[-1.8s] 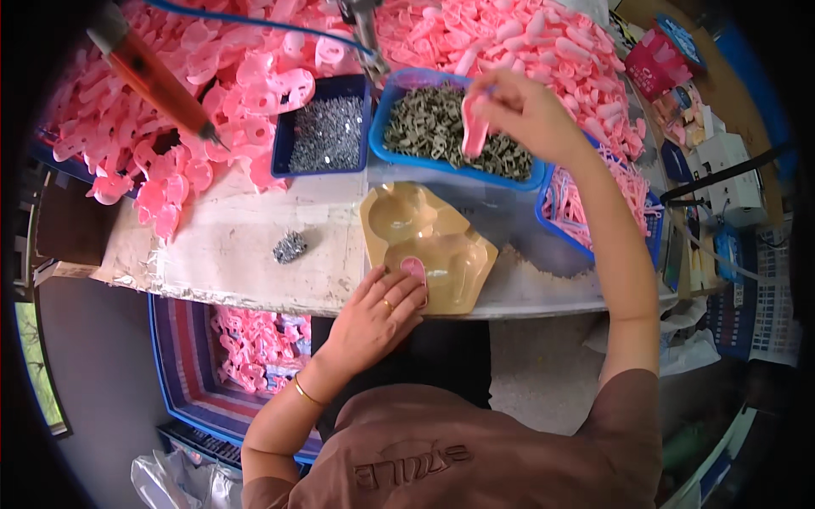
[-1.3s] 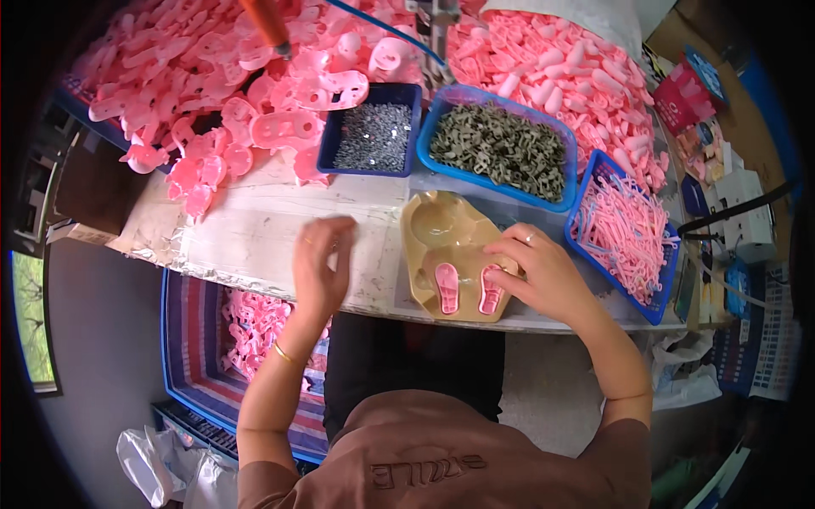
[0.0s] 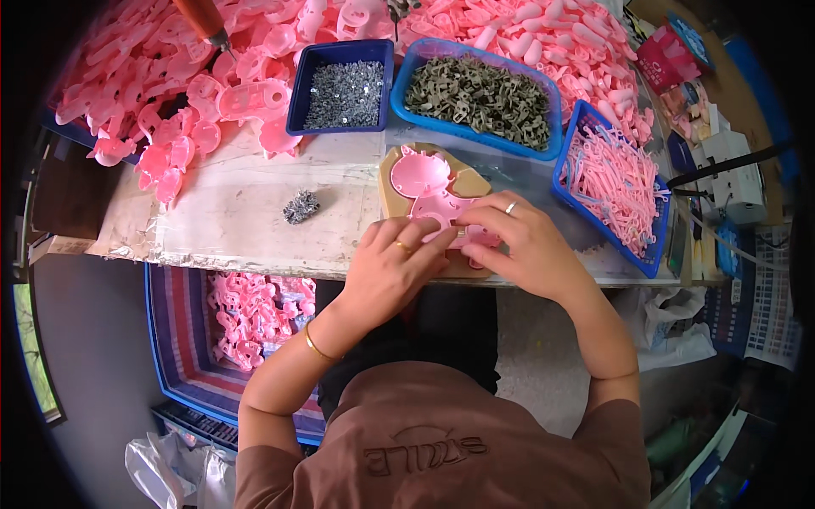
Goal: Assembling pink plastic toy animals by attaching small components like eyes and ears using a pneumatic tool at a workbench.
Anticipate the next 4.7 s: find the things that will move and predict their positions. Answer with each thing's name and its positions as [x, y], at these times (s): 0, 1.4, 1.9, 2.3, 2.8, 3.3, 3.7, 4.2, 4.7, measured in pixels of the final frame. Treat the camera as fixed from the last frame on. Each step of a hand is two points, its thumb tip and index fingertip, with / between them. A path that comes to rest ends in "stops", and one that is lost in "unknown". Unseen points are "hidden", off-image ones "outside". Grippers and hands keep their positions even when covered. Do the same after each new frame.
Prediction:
small gray plastic clip: hidden hidden hidden hidden [468, 196] [475, 206] [470, 207] [471, 219] [471, 225]
thin pink plastic link: hidden hidden hidden hidden hidden hidden [488, 208] [488, 216] [488, 224]
left hand: [430, 267]/[454, 237] [443, 248]/[437, 189] unknown
right hand: [473, 242]/[467, 220] [488, 251]/[486, 200] [498, 200]/[496, 168] [505, 101]/[507, 95] [525, 186]/[521, 180] [611, 147]/[616, 143] [498, 217]/[496, 208] [496, 220]/[496, 214] [494, 228]/[496, 222]

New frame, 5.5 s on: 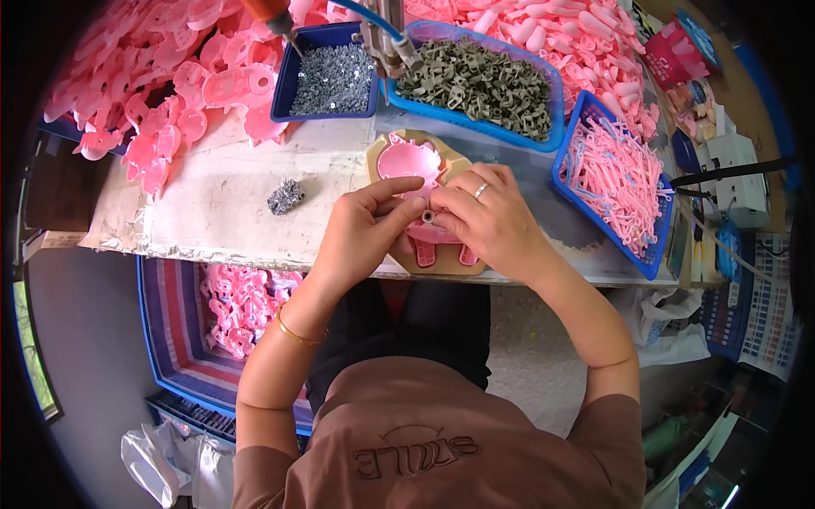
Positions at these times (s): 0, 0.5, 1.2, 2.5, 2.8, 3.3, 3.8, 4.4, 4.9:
orange electric screwdriver: [267, 10] [267, 10] hidden outside outside outside [423, 8] [481, 46] [559, 97]
left hand: [419, 201]/[421, 191] [399, 203]/[403, 188] [422, 223]/[407, 212] [395, 200]/[389, 182] [333, 130]/[327, 132] [351, 105]/[339, 97] [372, 113]/[354, 108] [434, 203]/[427, 180] [456, 238]/[456, 207]
right hand: [441, 219]/[436, 200] [442, 216]/[434, 207] [483, 200]/[482, 191] unknown

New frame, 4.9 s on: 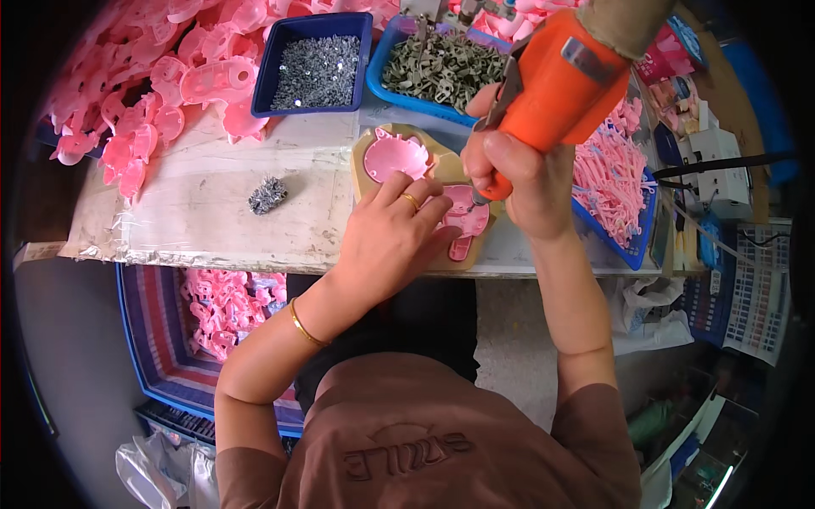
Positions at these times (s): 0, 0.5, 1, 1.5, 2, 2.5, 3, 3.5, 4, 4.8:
orange electric screwdriver: [554, 95] [577, 93] [540, 96] [552, 101] [522, 98] [256, 31] stops
black pneumatic screwdriver with blue hose: outside outside outside outside outside outside [529, 54] [513, 63] outside outside
left hand: [444, 234]/[444, 203] [467, 230]/[466, 210] [446, 238]/[446, 211] [448, 237]/[447, 214] [445, 232]/[447, 207] [445, 283]/[453, 265] [454, 267]/[462, 222] [460, 270]/[459, 227] [448, 252]/[451, 223] [329, 312]/[330, 260]
right hand: [487, 134]/[471, 100] [502, 144]/[479, 101] [485, 134]/[471, 108] [495, 138]/[483, 119] [465, 137]/[468, 117] unknown

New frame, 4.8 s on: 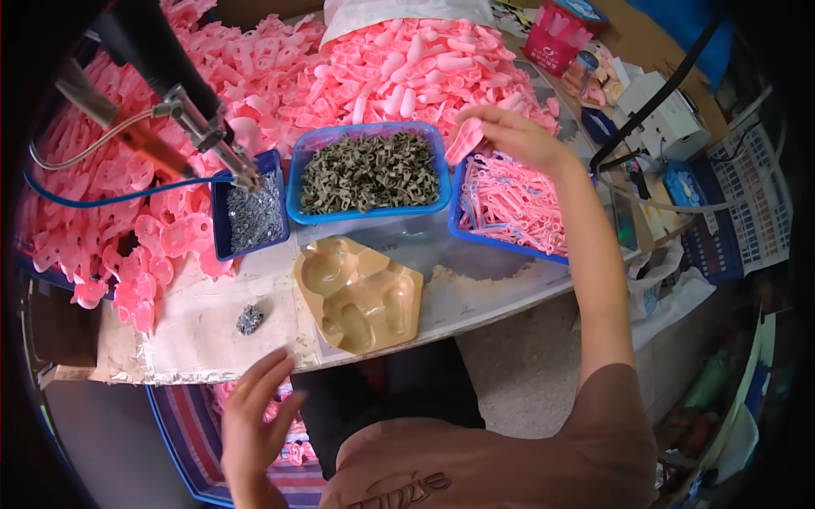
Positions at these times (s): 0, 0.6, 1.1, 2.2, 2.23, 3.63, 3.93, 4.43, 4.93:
pink toy leg: [463, 140] [396, 306] [402, 311] [400, 309] [400, 310] hidden [398, 324] stops
pink toy animal body shell: [187, 236] [187, 236] [187, 236] [187, 236] [187, 236] [364, 293] stops
left hand: [303, 400]/[290, 362] [402, 346]/[402, 327] [414, 345]/[412, 327] [263, 297]/[250, 288] [248, 291]/[235, 284] [365, 340]/[326, 288] [366, 341]/[335, 289] unknown
right hand: [475, 129]/[454, 125] [473, 85]/[474, 72] [453, 76]/[461, 65] [414, 315]/[411, 301] [410, 313]/[408, 301] [392, 322]/[372, 309] [406, 316]/[379, 280] [405, 317]/[379, 273] [399, 304]/[382, 268]

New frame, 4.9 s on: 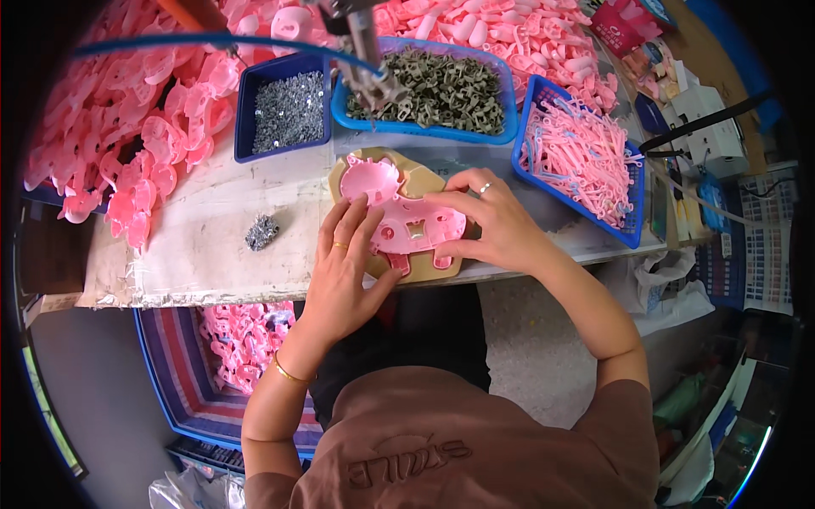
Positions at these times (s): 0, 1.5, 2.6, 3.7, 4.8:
small gray plastic clip: hidden [442, 222] [434, 218] [434, 238] [392, 224]
thin pink plastic link: hidden hidden [454, 208] [451, 226] hidden
left hand: [394, 273]/[382, 209] [434, 220]/[431, 207] [426, 198]/[428, 204] [426, 223]/[424, 226] [351, 195]/[355, 170]
right hand: [443, 236]/[434, 192] [595, 173]/[598, 166] [468, 209]/[486, 205] [467, 229]/[483, 226] [406, 233]/[406, 225]

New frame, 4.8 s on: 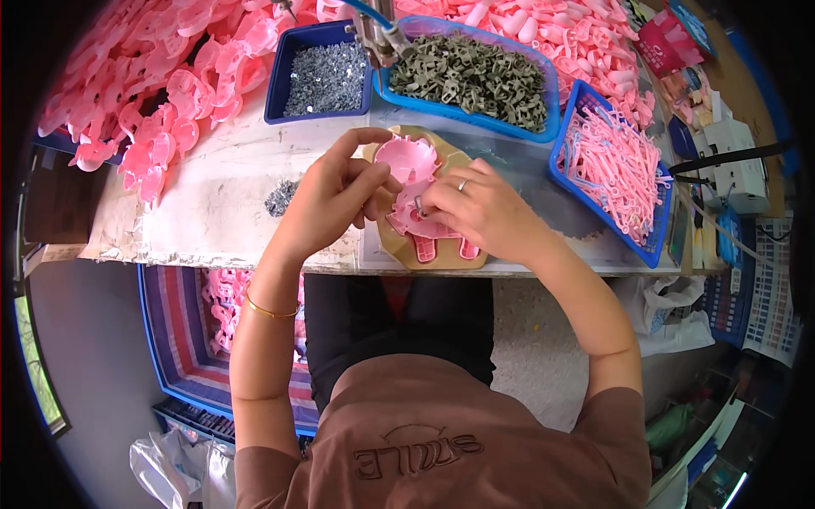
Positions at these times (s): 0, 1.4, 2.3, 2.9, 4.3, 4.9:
orange electric screwdriver: [134, 76] [134, 76] [134, 76] [221, 4] [426, 26] [442, 68]
left hand: [384, 169]/[390, 145] [412, 209]/[403, 200] [416, 212]/[405, 196] [320, 147]/[314, 142] [418, 196]/[403, 184] [430, 263]/[418, 236]
right hand: [435, 217]/[436, 209] [468, 190]/[463, 177] [454, 205]/[455, 189] [190, 20]/outside [331, 96]/[332, 54] [384, 133]/[373, 103]

